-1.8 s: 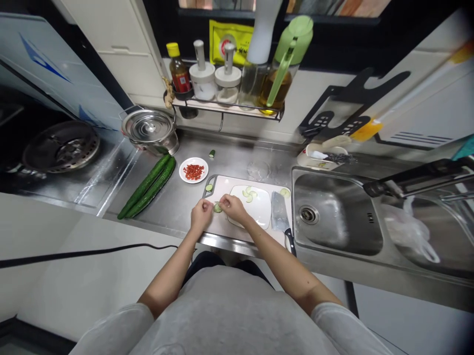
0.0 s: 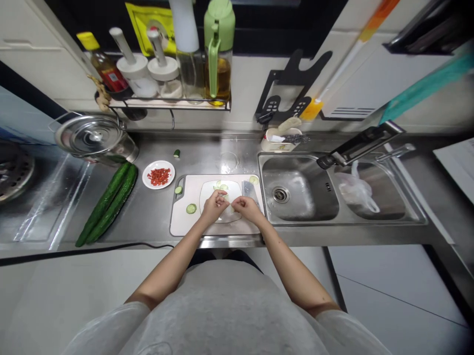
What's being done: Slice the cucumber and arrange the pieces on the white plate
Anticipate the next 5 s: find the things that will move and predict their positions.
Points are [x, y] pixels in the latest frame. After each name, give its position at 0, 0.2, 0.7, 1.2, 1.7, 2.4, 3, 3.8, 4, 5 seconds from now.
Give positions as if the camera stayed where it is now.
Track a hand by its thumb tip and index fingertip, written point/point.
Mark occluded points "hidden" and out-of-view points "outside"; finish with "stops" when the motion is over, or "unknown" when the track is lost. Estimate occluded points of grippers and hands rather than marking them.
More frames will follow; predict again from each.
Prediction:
left hand: [229, 203]/[226, 195] [233, 203]/[233, 195] [233, 199]/[236, 193] [234, 197]/[235, 195] [233, 197]/[234, 194] [233, 197]/[234, 195] [232, 197]/[233, 195] [191, 197]/[190, 192] [183, 204]/[181, 200] [190, 209]/[191, 210]
right hand: [233, 204]/[233, 206] [239, 203]/[238, 205] [239, 201]/[238, 200] [239, 206]/[236, 200] [239, 206]/[236, 200] [239, 207]/[237, 200] [238, 207]/[236, 199] [247, 202]/[245, 197] [245, 202]/[243, 198] [241, 203]/[239, 199]

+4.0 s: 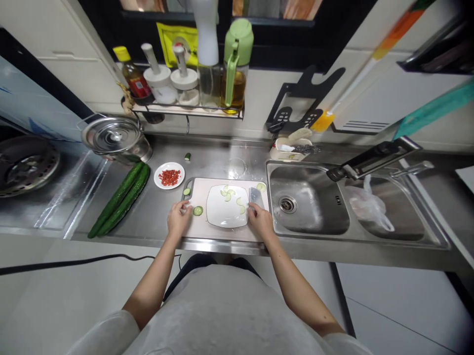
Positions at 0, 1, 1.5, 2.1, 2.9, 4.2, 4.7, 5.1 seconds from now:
stack of round cucumber slices: [198, 210] [200, 210] [213, 204] [217, 209] hidden [198, 211] stops
thin twisted cucumber slice: hidden hidden hidden hidden [222, 210] [239, 214] [241, 207] [241, 204]
left hand: [190, 206]/[188, 202] [196, 211]/[196, 212] [211, 202]/[207, 202] [217, 206]/[216, 207] [217, 208]/[217, 209] [239, 220]/[238, 213] [242, 210]/[238, 209] [240, 206]/[238, 207]
right hand: [250, 209]/[249, 205] [247, 209]/[245, 205] [220, 204]/[220, 197] [219, 205]/[220, 207] [223, 207]/[223, 209] [240, 215]/[241, 217] [243, 206]/[243, 208] [243, 203]/[243, 203]

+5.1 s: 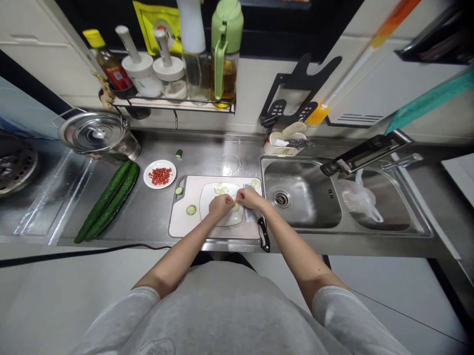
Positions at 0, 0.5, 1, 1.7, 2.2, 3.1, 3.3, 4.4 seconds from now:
left hand: [235, 204]/[232, 204] [233, 203]/[232, 204] [233, 202]/[232, 203] [232, 204]/[230, 201] [233, 201]/[228, 202] [234, 201]/[230, 202] [226, 196]/[224, 197] [189, 212]/[186, 206]
right hand: [238, 200]/[238, 200] [238, 199]/[238, 200] [241, 197]/[239, 197] [241, 198]/[239, 199] [238, 198]/[242, 196] [243, 200]/[246, 201] [248, 196]/[250, 198] [259, 209]/[258, 210]

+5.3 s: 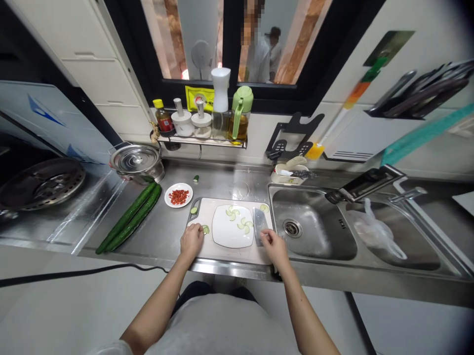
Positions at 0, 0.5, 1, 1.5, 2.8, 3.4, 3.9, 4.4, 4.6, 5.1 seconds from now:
stack of round cucumber slices: [205, 230] [204, 229] [213, 230] [218, 227] hidden [204, 228] stops
left hand: [201, 231]/[202, 232] [201, 228]/[201, 225] [213, 228]/[212, 221] [220, 229]/[218, 220] [227, 228]/[222, 223] [231, 228]/[227, 221] [231, 233]/[230, 226] [229, 233]/[230, 227] [229, 233]/[230, 227] [222, 232]/[223, 229]
right hand: [262, 234]/[261, 235] [257, 233]/[257, 235] [219, 228]/[219, 226] [220, 225]/[222, 227] [227, 231]/[228, 234] [233, 232]/[233, 236] [235, 236]/[236, 241] [235, 236]/[235, 241] [234, 237]/[234, 237] [237, 240]/[236, 240]

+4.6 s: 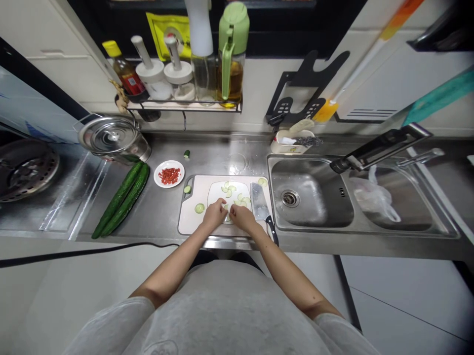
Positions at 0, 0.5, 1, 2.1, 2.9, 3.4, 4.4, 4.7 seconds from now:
left hand: [225, 210]/[227, 204] [219, 210]/[220, 207] [224, 209]/[225, 207] [224, 212]/[224, 209] [216, 210]/[217, 210] [203, 220]/[203, 221] [199, 209]/[199, 210] [204, 204]/[202, 205]
right hand: [232, 213]/[231, 214] [234, 217]/[233, 216] [229, 218]/[228, 214] [229, 220]/[227, 215] [262, 205]/[259, 201] [276, 212]/[274, 208] [263, 209]/[262, 206] [258, 209]/[256, 206]

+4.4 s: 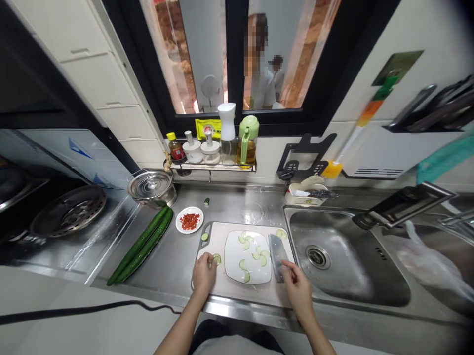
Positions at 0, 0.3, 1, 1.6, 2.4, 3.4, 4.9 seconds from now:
stack of round cucumber slices: [216, 258] [217, 260] [242, 264] [245, 269] [244, 275] hidden [214, 260]
left hand: [213, 261]/[213, 262] [219, 255]/[217, 256] [242, 258]/[240, 260] [241, 263]/[243, 264] [242, 269]/[242, 264] [240, 266]/[236, 251] [237, 268]/[241, 265]
right hand: [283, 267]/[281, 263] [277, 266]/[275, 263] [245, 259]/[247, 266] [248, 264]/[246, 268] [247, 269]/[246, 274] [245, 265]/[247, 269] [245, 265]/[246, 266]

